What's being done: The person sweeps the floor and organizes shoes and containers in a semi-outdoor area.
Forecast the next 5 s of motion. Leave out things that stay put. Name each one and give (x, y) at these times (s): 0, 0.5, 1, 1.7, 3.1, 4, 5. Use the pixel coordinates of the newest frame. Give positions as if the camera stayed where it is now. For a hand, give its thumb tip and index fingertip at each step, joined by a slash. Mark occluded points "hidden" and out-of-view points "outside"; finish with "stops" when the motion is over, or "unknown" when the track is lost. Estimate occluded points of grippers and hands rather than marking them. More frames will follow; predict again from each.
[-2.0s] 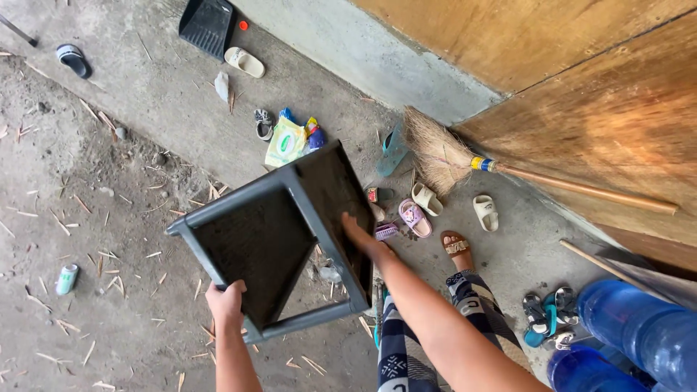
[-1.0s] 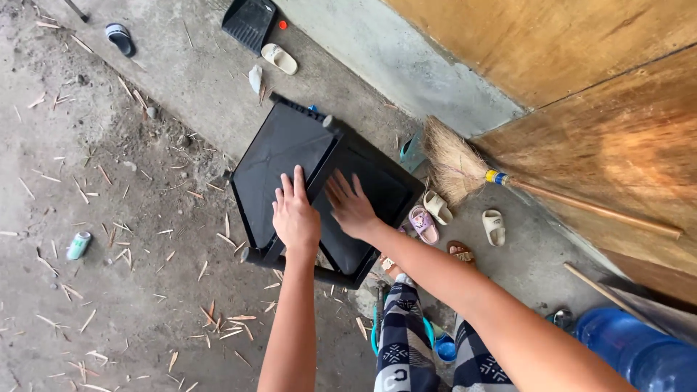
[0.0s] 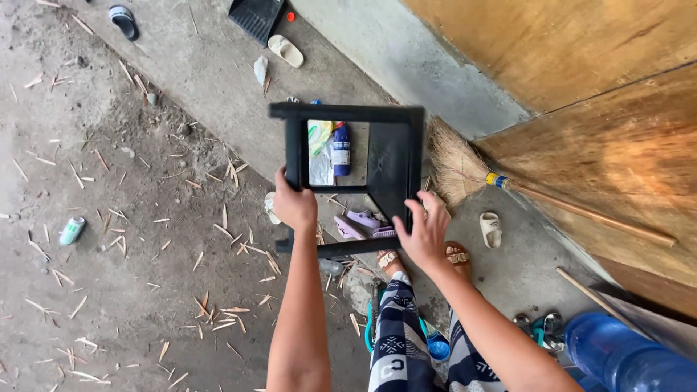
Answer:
black plastic shoe rack: (351, 177) (343, 168) (373, 155) (423, 189) (484, 239) (423, 209) (522, 301)
left hand: (299, 191)/(285, 166) (323, 207)/(319, 207) (343, 193)/(332, 189) (376, 202)/(368, 190) (490, 255)/(475, 235) (432, 231)/(414, 211) (475, 286)/(476, 269)
right hand: (396, 217)/(410, 200) (386, 196)/(382, 176) (403, 202)/(411, 187) (492, 236)/(501, 240) (545, 287)/(546, 288) (562, 254)/(554, 251) (552, 361)/(559, 356)

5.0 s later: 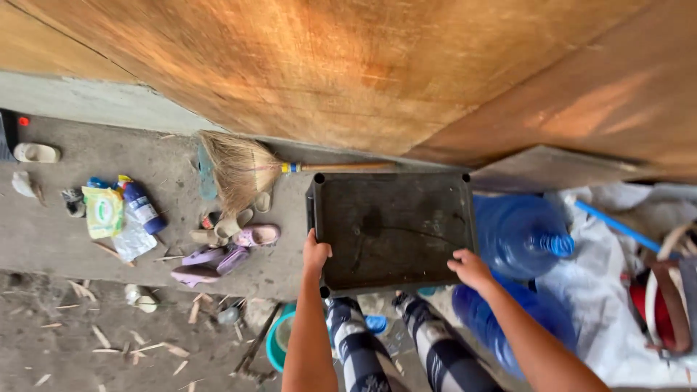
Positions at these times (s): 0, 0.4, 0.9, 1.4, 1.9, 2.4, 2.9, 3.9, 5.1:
black plastic shoe rack: (392, 231) (391, 207) (382, 203) (375, 200) (372, 189) stops
straw broom with wooden handle: (291, 168) (291, 168) (291, 168) (291, 168) (291, 168) (291, 168) (293, 176) (125, 187) outside
left hand: (328, 248)/(324, 233) (340, 221)/(327, 202) (333, 222)/(308, 203) (345, 245)/(331, 243) (306, 253)/(295, 251) (299, 215)/(292, 204) (332, 185)/(335, 174) (215, 221)/(214, 206) (219, 287)/(223, 287)
right hand: (448, 263)/(455, 253) (448, 256)/(451, 243) (443, 242)/(445, 234) (433, 218)/(434, 215) (369, 219)/(369, 215) (334, 191)/(331, 189) (358, 192)/(352, 188) (298, 197)/(290, 180) (228, 299)/(230, 300)

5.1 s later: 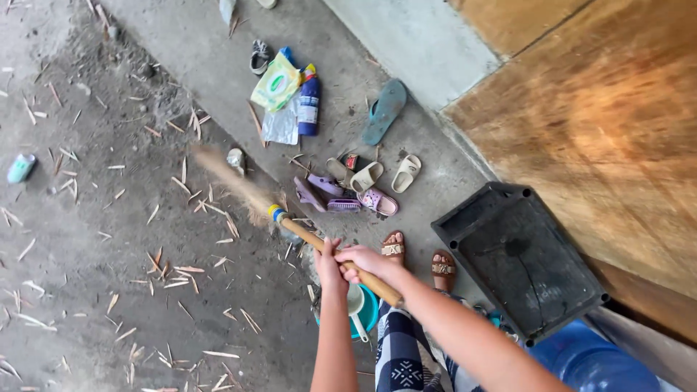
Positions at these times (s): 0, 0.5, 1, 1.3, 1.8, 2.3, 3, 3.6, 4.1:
straw broom with wooden handle: (278, 215) (355, 181) (336, 215) (390, 191) (363, 187) (333, 186) (357, 182) (355, 178) (363, 186)
teal flip-flop: (383, 111) (383, 111) (383, 111) (383, 111) (383, 111) (383, 111) (383, 111) (383, 111) (394, 156)
pink cartoon slide slipper: (378, 201) (378, 201) (378, 201) (395, 216) (448, 209) stops
pink cartoon slide slipper: (309, 194) (327, 181) (347, 166) (356, 159) (371, 147) (371, 147) (374, 174) (382, 161) (391, 146)
small lavender clog: (325, 184) (344, 176) (365, 168) (401, 170) (459, 172) stops
purple scrub brush: (343, 205) (350, 204) (358, 203) (394, 203) (460, 202) stops
tan cross-strap sandal: (341, 172) (363, 166) (384, 159) (397, 153) (416, 149) stops
small dark slipper with red strap: (353, 161) (375, 154) (395, 148) (416, 138) stops
left hand: (328, 238)/(328, 238) (397, 204)/(393, 203) (356, 239)/(363, 242) (359, 245)/(358, 237) (356, 212)/(351, 212) (320, 175)/(317, 173) (362, 172)/(353, 160) (360, 174)/(353, 161) (367, 180)/(361, 171)
right hand: (336, 260)/(338, 263) (402, 213)/(404, 217) (367, 238)/(372, 242) (414, 222)/(414, 226) (394, 223)/(384, 231) (392, 193)/(391, 195) (375, 154)/(374, 145) (359, 145)/(365, 149) (395, 170)/(403, 169)

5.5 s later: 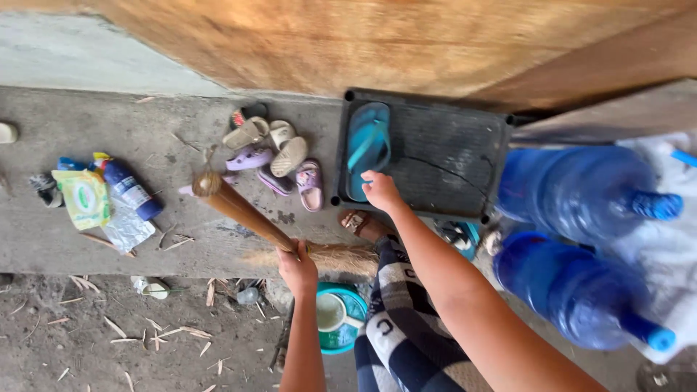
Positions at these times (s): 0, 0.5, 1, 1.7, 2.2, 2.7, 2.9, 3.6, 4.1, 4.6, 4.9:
straw broom with wooden handle: (296, 253) (358, 238) (376, 219) (377, 232) (355, 239) (348, 228) (347, 228) (366, 247) (417, 285) (392, 280) (367, 286)
teal flip-flop: (468, 240) (468, 240) (454, 244) (472, 236) (453, 188) (404, 145) (398, 144) (404, 146) stops
left hand: (301, 242)/(293, 243) (358, 243)/(352, 238) (369, 216)/(366, 212) (374, 240)/(370, 240) (358, 245)/(360, 243) (351, 241)/(351, 239) (352, 241)/(352, 238) (365, 257)/(371, 254) (419, 294)/(423, 299) (393, 284)/(396, 286) (370, 279)/(370, 279)
right hand: (363, 184)/(362, 175) (452, 233)/(449, 231) (444, 234)/(447, 227) (468, 220)/(469, 211) (443, 184)/(447, 170) (401, 142)/(405, 132) (393, 147)/(399, 137) (479, 221)/(475, 210) (490, 254)/(485, 245) (485, 251)/(482, 245) (439, 238)/(435, 229)

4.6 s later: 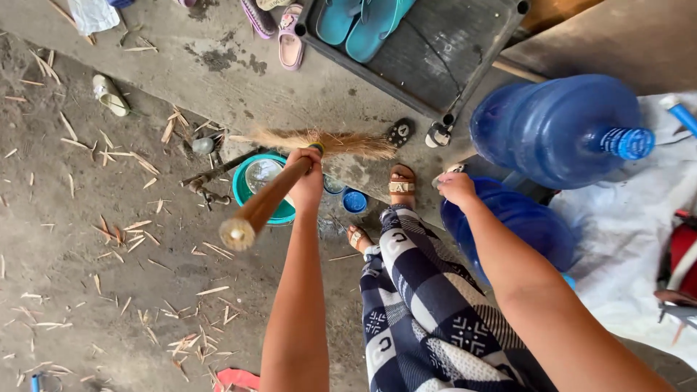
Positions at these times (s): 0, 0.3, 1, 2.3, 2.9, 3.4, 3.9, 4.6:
straw broom with wooden handle: (315, 151) (296, 162) (310, 146) (303, 140) (276, 122) (294, 108) (293, 117) (374, 129)
small black strap sandal: (400, 133) (400, 133) (422, 141) (449, 16) outside (415, 51) (397, 45) (397, 45)
small black strap sandal: (439, 133) (439, 133) (439, 133) (436, 59) (465, 33) (439, 66) stops
left hand: (316, 156)/(317, 157) (302, 157)/(301, 155) (303, 143)/(303, 138) (310, 130)/(306, 122) (285, 116)/(280, 110) (307, 117)/(302, 102) (305, 119)/(304, 111) (402, 135)/(405, 127)
right hand: (437, 186)/(436, 180) (400, 166)/(400, 157) (415, 161)/(425, 160) (415, 77)/(426, 70) (409, 59)/(433, 52) (412, 95)/(424, 94) (397, 146)/(397, 146) (424, 186)/(429, 183)

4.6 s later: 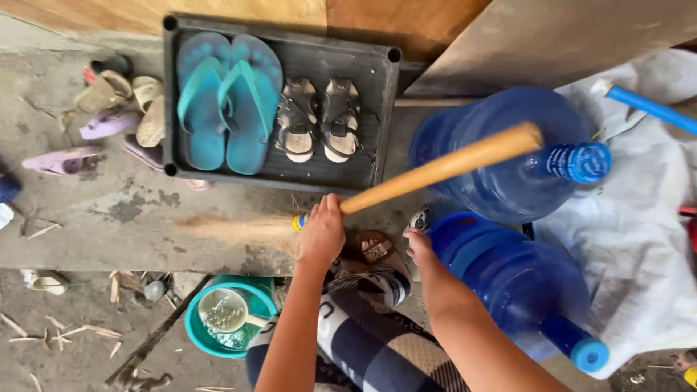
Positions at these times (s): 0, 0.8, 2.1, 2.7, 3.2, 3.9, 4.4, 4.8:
straw broom with wooden handle: (302, 223) (156, 311) outside outside outside outside (17, 58) (36, 65)
small white and black sandal: (419, 221) (308, 116) (376, 102) stops
beige slide slipper: (153, 122) (153, 122) hidden hidden hidden (197, 120) (237, 126) (165, 104)
left hand: (338, 215)/(338, 205) (194, 260)/(174, 255) outside outside outside (55, 76)/(58, 60) (75, 74)/(78, 58) (100, 80)/(95, 64)
right hand: (403, 232)/(408, 225) (293, 162)/(293, 136) outside outside (74, 158)/(84, 157) (147, 113)/(162, 108) (197, 124)/(207, 121) (156, 109)/(157, 105)

